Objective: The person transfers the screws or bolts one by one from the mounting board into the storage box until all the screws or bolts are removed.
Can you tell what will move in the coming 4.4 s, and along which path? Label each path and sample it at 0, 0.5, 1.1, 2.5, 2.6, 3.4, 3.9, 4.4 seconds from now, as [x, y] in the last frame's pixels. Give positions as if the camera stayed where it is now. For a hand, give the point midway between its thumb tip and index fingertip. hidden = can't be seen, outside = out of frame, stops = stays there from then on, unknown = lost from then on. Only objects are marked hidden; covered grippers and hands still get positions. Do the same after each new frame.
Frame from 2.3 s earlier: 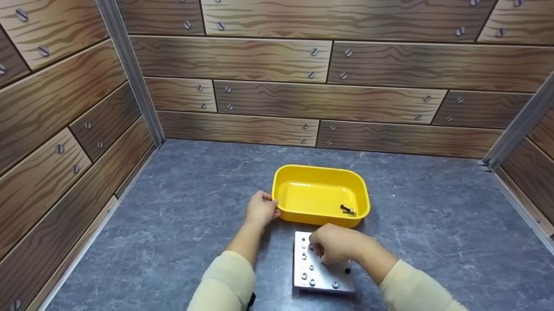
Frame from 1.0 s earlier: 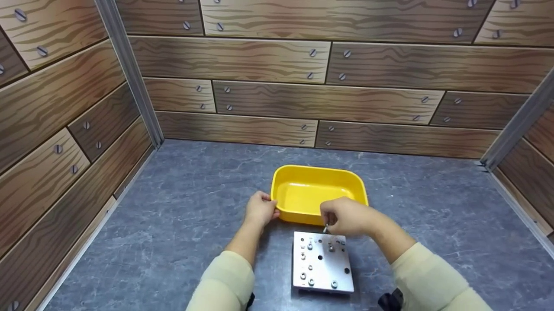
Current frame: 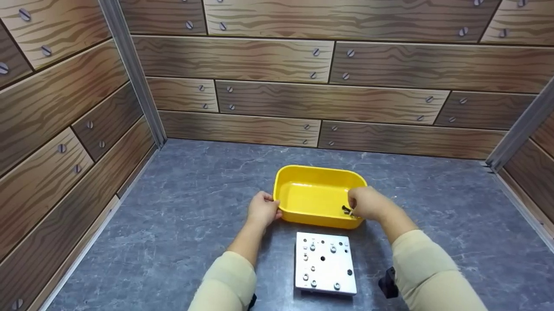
silver bolt: [351, 213] [337, 212] hidden hidden hidden hidden hidden hidden
right hand: [359, 212] [360, 211] [347, 210] [314, 252] stops

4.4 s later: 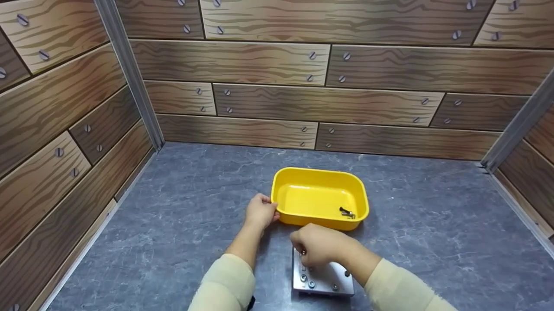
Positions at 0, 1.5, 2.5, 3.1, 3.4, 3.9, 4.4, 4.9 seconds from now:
silver bolt: [304, 254] [321, 217] [343, 215] hidden hidden hidden hidden hidden
right hand: [311, 257] [331, 219] [352, 212] [350, 213] [345, 213] [329, 227] [321, 254] [319, 269]

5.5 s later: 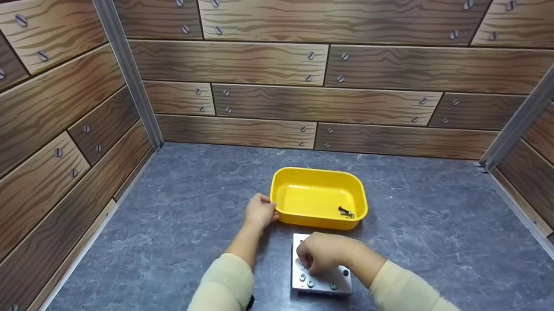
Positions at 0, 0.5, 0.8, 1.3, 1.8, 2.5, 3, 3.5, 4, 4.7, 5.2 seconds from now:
small silver screw: [310, 269] [310, 268] [310, 268] [312, 251] [324, 217] hidden hidden hidden hidden hidden hidden
right hand: [319, 268] [318, 266] [318, 264] [321, 251] [331, 218] [350, 213] [353, 211] [348, 216] [344, 238] [352, 267] [354, 271]

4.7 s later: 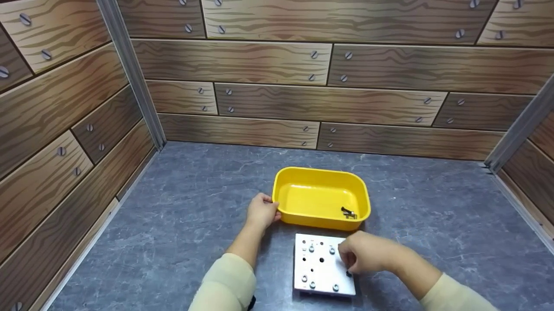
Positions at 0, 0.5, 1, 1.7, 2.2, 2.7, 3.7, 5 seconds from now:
black screw: [349, 273] hidden hidden [348, 271] [348, 269] [347, 245] [349, 211] [338, 216]
right hand: [355, 269] [357, 273] [356, 272] [356, 269] [357, 265] [357, 246] [358, 213] [344, 212]

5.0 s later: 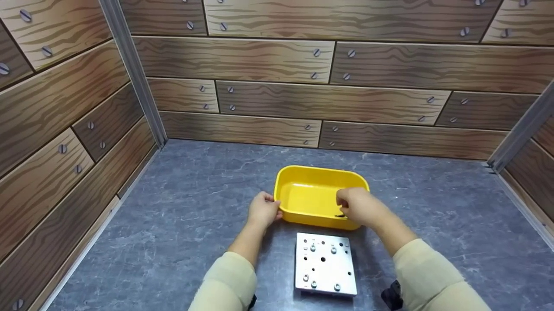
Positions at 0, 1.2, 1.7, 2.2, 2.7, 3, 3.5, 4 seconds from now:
right hand: [346, 211] [324, 246] [317, 261] [314, 277] [315, 282] [316, 280] [318, 274] [317, 273]

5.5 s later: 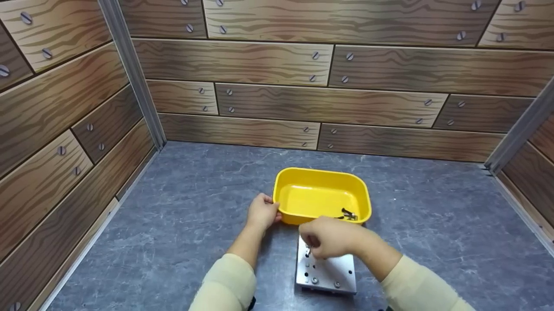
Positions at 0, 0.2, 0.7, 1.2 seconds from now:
silver bolt: [308, 251] [314, 238] [330, 215] [345, 215]
right hand: [320, 250] [323, 237] [338, 215] [352, 213]

